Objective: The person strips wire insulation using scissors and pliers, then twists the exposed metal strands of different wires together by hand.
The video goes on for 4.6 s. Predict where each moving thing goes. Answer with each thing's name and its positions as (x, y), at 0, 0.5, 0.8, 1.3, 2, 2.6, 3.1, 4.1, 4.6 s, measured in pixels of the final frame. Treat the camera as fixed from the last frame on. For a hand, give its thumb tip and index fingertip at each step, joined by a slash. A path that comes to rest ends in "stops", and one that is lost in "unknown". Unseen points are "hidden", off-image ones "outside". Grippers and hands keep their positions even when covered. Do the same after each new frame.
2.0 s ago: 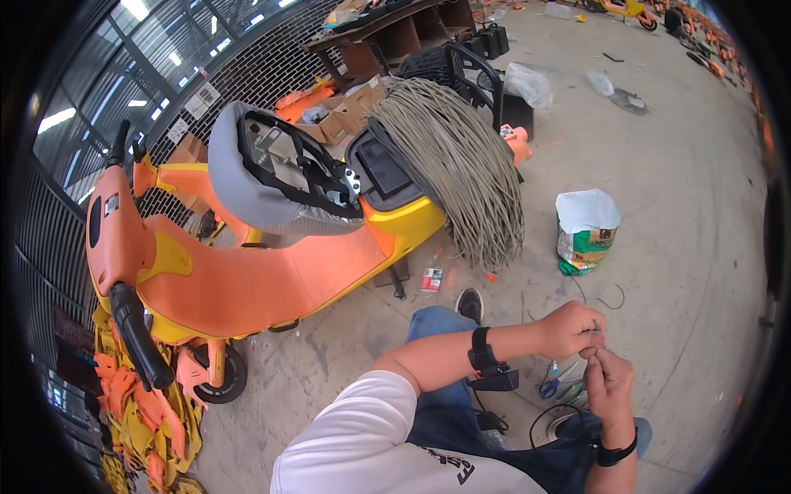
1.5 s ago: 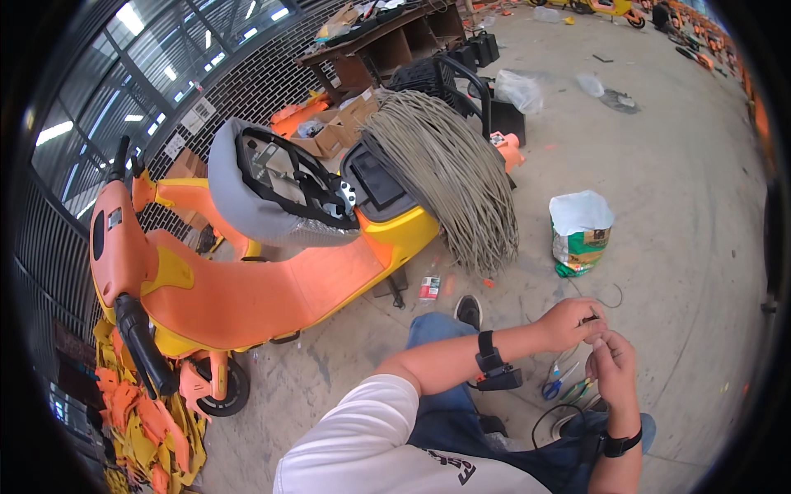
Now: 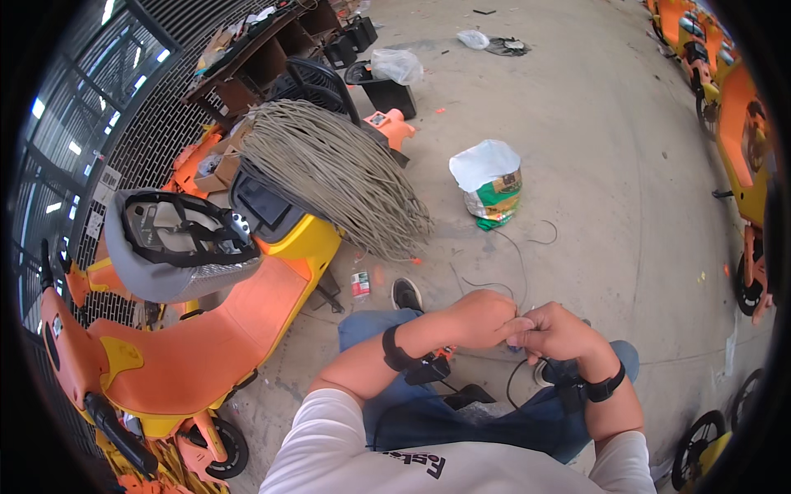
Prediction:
short grey cable with red and black inner wires: (520, 320) (527, 314) (526, 289) (527, 296) (548, 308) (533, 301) (529, 291) (539, 302) (539, 295)
left hand: (524, 325)/(505, 328) (534, 283)/(511, 325) (527, 258)/(525, 299) (534, 266)/(534, 300) (553, 315)/(529, 319) (539, 293)/(529, 301) (543, 299)/(516, 316) (533, 258)/(511, 295) (544, 257)/(536, 290)
right hand: (511, 340)/(513, 345) (534, 320)/(519, 334) (532, 294)/(516, 308) (535, 301)/(520, 308) (539, 321)/(540, 328) (534, 302)/(531, 305) (527, 306)/(521, 316) (556, 279)/(564, 315) (562, 265)/(566, 297)

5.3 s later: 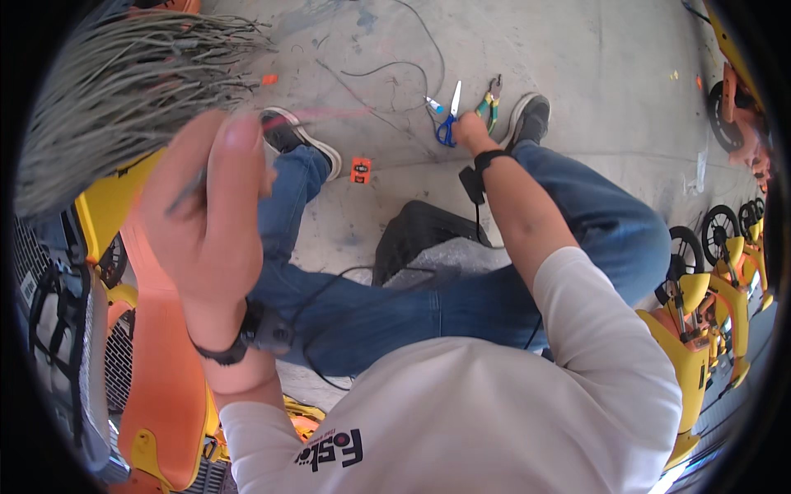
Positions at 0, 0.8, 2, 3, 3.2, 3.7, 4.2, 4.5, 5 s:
blue-handled scissors: (451, 120) outside (451, 145) (452, 120) (448, 121) (439, 126) (445, 132) (452, 149) (466, 179)
short grey cable with red and black inner wires: (260, 133) (242, 47) (280, 21) (345, 61) (335, 63) (335, 71) (343, 73) (348, 72) (367, 95)
left hand: (238, 117)/(254, 151) (232, 45)/(260, 71) (248, 41)/(281, 59) (355, 61)/(332, 67) (349, 59)/(316, 91) (348, 66)/(320, 95) (353, 74)/(326, 96) (359, 81)/(335, 99) (388, 101)/(354, 111)
right hand: (453, 124)/(461, 124) outside (439, 140)/(394, 150) (493, 58)/(436, 131) (497, 56)/(438, 135) (495, 55)/(431, 120) (500, 57)/(416, 119) (521, 50)/(392, 98) (549, 42)/(396, 102)

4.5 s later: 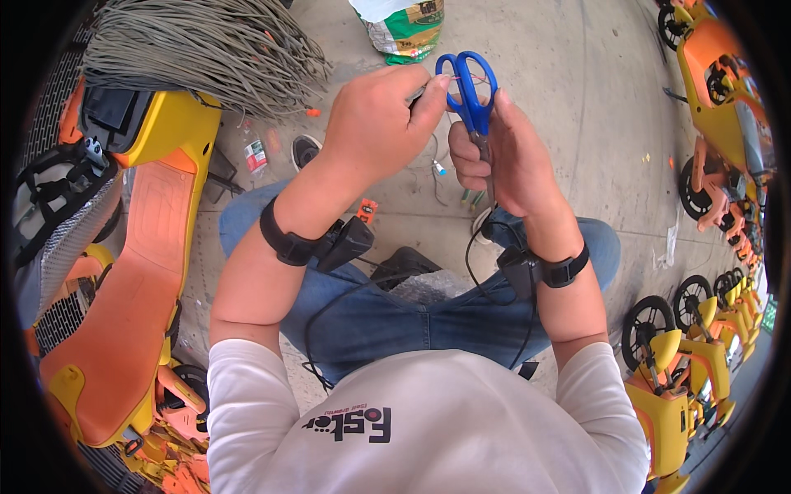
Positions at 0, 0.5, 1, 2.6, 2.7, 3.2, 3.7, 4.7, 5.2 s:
blue-handled scissors: (476, 116) (482, 124) (486, 132) (523, 138) (521, 138) (514, 122) (454, 195) stops
green and yellow pliers: (473, 195) (473, 195) (473, 195) (473, 195) (473, 195) (473, 195) (473, 195) (501, 157) (502, 131)
short grey cable with red and black inner wires: (435, 82) (441, 92) (445, 98) (441, 77) (440, 78) (413, 63) (353, 92) (348, 106) (370, 98)
left hand: (441, 85)/(422, 94) (451, 95)/(430, 101) (458, 99)/(437, 103) (417, 54)/(422, 105) (416, 53)/(422, 105) (385, 45)/(391, 91) (306, 69)/(343, 78) (316, 81)/(318, 119) (346, 86)/(358, 99)
right hand: (506, 84)/(446, 103) (516, 79)/(450, 102) (516, 84)/(466, 109) (593, 102)/(473, 82) (591, 98)/(469, 81) (517, 81)/(503, 96) (439, 196)/(460, 203) (465, 185)/(486, 187) (476, 152)/(476, 152)

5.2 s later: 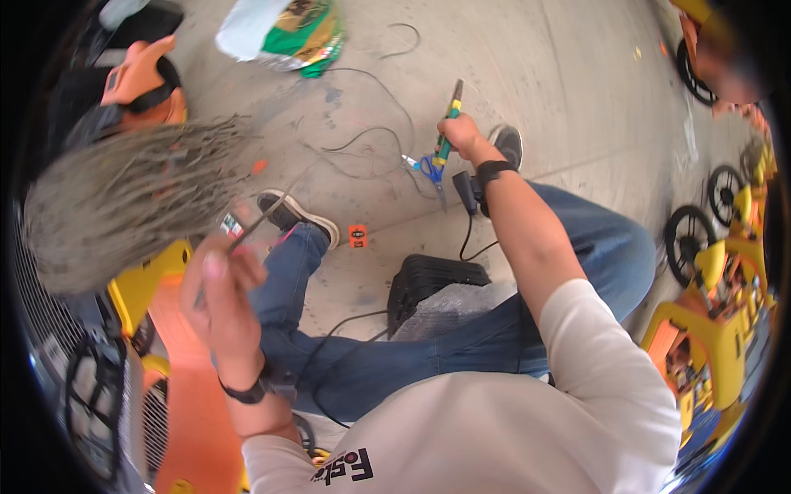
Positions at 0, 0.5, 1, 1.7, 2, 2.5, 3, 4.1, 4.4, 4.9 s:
green and yellow pliers: (449, 123) (333, 184) (336, 192) (310, 251) (288, 298) (241, 390) (209, 472) outside outside outside
short grey cable with red and black inner wires: (245, 232) (252, 208) (273, 230) (271, 227) (287, 213) (294, 219) (302, 221) (317, 185) (304, 195) (302, 187)
left hand: (206, 256)/(237, 235) (246, 217)/(261, 232) (276, 234)/(269, 229) (295, 215)/(280, 200) (295, 193)/(299, 191) (314, 198)/(293, 212) (318, 209)/(299, 218) (322, 172)/(333, 171) (317, 188)/(330, 169) (276, 187)/(286, 176)
right hand: (443, 128)/(444, 126) (392, 232)/(310, 177) (378, 254)/(302, 180) (381, 259)/(316, 191) (379, 258)/(317, 192) (373, 250)/(327, 190) (371, 251)/(328, 193) (372, 227)/(343, 182) (376, 224)/(355, 182) (375, 203)/(358, 179)

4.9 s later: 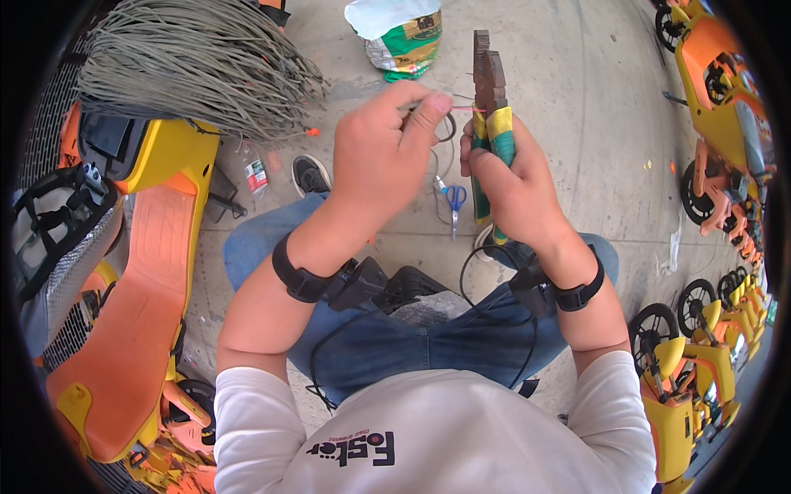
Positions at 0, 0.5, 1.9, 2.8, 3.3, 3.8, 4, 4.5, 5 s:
green and yellow pliers: (494, 128) (522, 118) hidden (483, 197) stops
short grey cable with red and black inner wires: (447, 115) (413, 99) (406, 152) (461, 170) (500, 148) (479, 61) (474, 54) (500, 81) (496, 93)
left hand: (440, 102)/(432, 106) (399, 73)/(402, 83) (400, 139)/(397, 146) (474, 166)/(459, 180) (487, 107)/(491, 185) (449, 35)/(454, 88) (436, 28)/(438, 71) (486, 49)/(484, 101) (490, 77)/(481, 101)
right hand: (479, 151)/(471, 134) (516, 135)/(500, 113) (407, 94)/(403, 129) (468, 179)/(481, 206) (504, 138)/(514, 180) (501, 53)/(519, 84) (500, 46)/(517, 76) (519, 68)/(519, 116) (524, 89)/(521, 132)

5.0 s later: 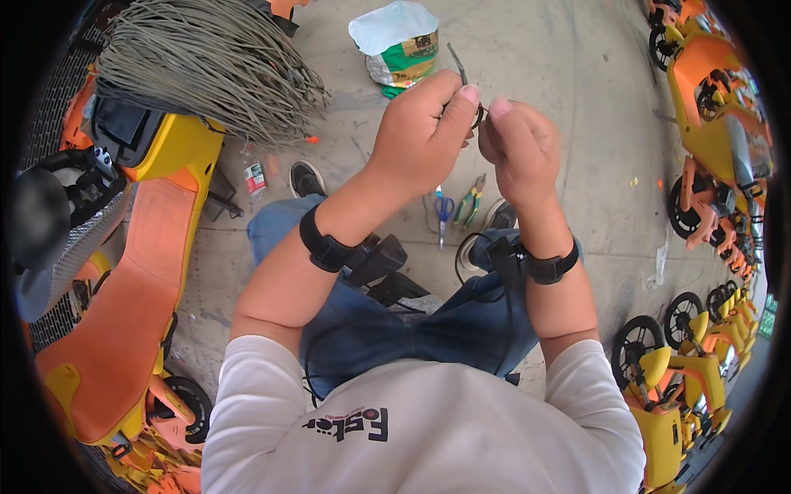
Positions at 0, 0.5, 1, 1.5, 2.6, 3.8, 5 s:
short grey cable with red and black inner wires: (476, 109) (464, 96) (457, 117) (449, 98) (476, 100) (465, 97) (473, 163)
left hand: (471, 94)/(463, 115) (464, 99)/(444, 118) (475, 122)/(435, 143) (471, 93)/(445, 137) (449, 63)/(435, 121) (397, 50)/(446, 81) (398, 108)/(390, 179)
right hand: (500, 105)/(497, 142) (474, 112)/(457, 129) (457, 134)/(451, 148) (464, 107)/(449, 121) (504, 84)/(525, 128) (518, 73)/(519, 104) (535, 127)/(546, 174)

